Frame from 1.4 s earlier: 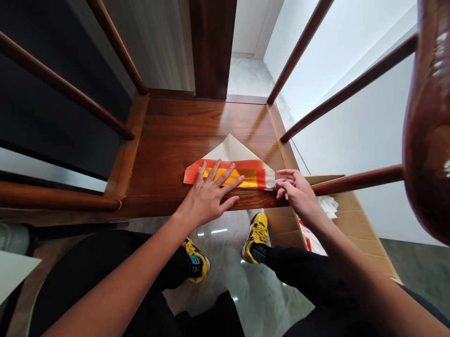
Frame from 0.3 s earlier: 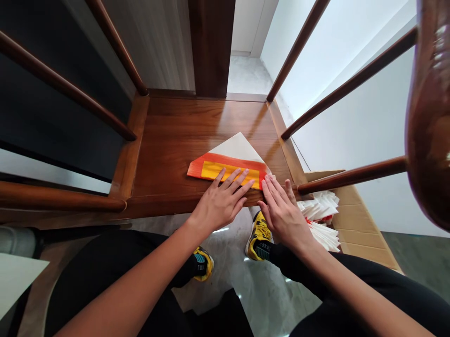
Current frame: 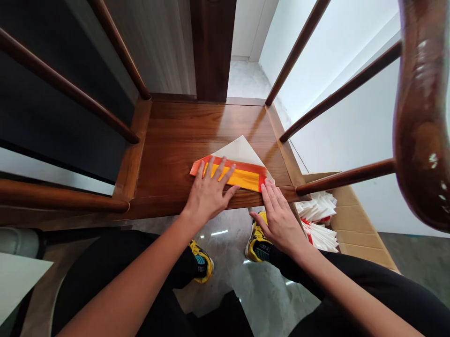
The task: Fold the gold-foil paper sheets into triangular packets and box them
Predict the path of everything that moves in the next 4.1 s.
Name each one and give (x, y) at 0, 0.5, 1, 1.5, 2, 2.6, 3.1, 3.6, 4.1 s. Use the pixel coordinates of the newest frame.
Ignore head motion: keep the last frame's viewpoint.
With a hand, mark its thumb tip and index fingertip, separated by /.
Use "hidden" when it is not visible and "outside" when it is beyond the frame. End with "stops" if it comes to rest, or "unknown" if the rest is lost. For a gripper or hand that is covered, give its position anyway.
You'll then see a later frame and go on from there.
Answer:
folded gold-foil paper packet: (235, 168) (240, 173) (239, 181) (236, 187) (262, 207) outside (349, 230) (349, 225) (361, 231)
left hand: (240, 189)/(237, 167) (218, 177)/(213, 160) (220, 184)/(214, 168) (233, 176)/(231, 184) (271, 212)/(270, 178) (403, 240)/(418, 237) (363, 274)/(349, 270) (354, 250)/(343, 243) (338, 238)/(329, 233)
right hand: (252, 213)/(261, 184) (267, 185)/(280, 174) (264, 189)/(272, 183) (257, 192)/(256, 192) (288, 216)/(279, 214) outside (356, 238)/(360, 239) (352, 235)/(359, 237) (379, 252)/(370, 246)

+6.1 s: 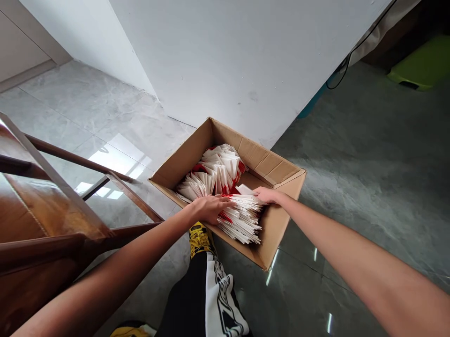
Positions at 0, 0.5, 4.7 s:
cardboard box: (231, 191) (231, 191) (304, 248)
stack of folded paper packets: (239, 216) (236, 219) (285, 231)
left hand: (218, 222)/(236, 206) (228, 216)/(237, 206) (182, 263)/(187, 243)

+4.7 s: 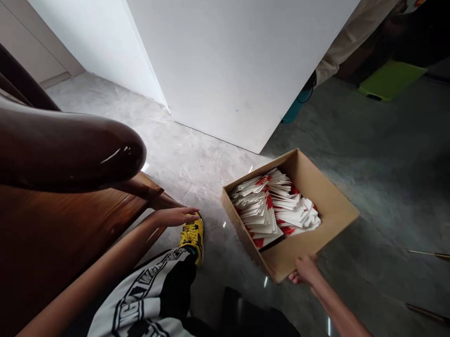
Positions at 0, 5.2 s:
cardboard box: (288, 213) (267, 218)

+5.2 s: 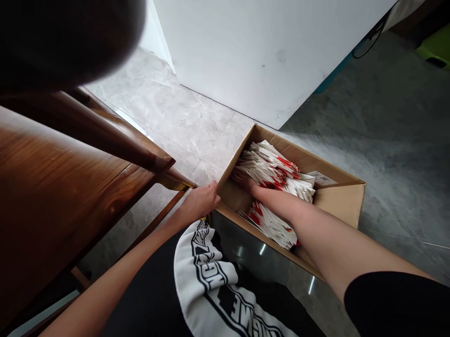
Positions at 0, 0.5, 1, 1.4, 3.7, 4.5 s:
cardboard box: (292, 201) (256, 158) stops
left hand: (215, 198)/(215, 199) (116, 268)/(146, 243) unknown

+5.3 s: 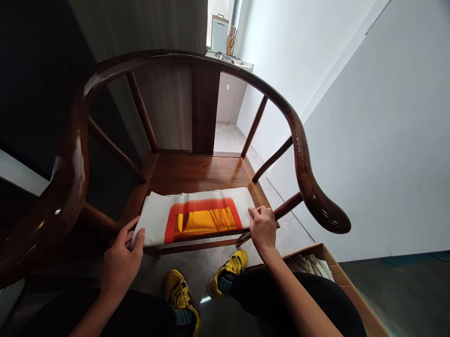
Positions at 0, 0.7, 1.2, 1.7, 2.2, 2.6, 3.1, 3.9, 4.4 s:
gold-foil paper sheet: (200, 215) (197, 218) (200, 219) (198, 220) (203, 218) (212, 214) (203, 212) stops
left hand: (144, 228)/(138, 218) (141, 235)/(142, 229) (137, 239)/(143, 232) (128, 247)/(135, 234) (220, 236)/(213, 212) (204, 217)/(200, 201) (191, 213)/(178, 195) (191, 211)/(180, 194) (185, 210)/(178, 195)
right hand: (253, 214)/(246, 212) (253, 209)/(245, 201) (246, 206)/(246, 204) (223, 209)/(242, 206) (225, 208)/(243, 206) (232, 205)/(249, 202) (222, 213)/(229, 207) (240, 207)/(249, 196) (238, 207)/(242, 195)

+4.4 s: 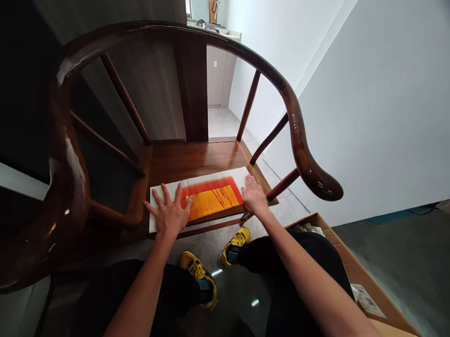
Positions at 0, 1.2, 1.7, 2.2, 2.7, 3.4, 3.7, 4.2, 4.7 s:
gold-foil paper sheet: (207, 198) (206, 198) (207, 199) (208, 175) (204, 185) (201, 186) stops
left hand: (188, 199)/(178, 185) (172, 206)/(150, 193) (165, 207)/(158, 197) (172, 194)/(139, 171) (190, 220)/(192, 219) (186, 221)/(182, 230) (186, 215)/(182, 224) stops
right hand: (238, 190)/(241, 179) (243, 190)/(253, 182) (245, 187)/(245, 187) (246, 163)/(250, 165) unknown

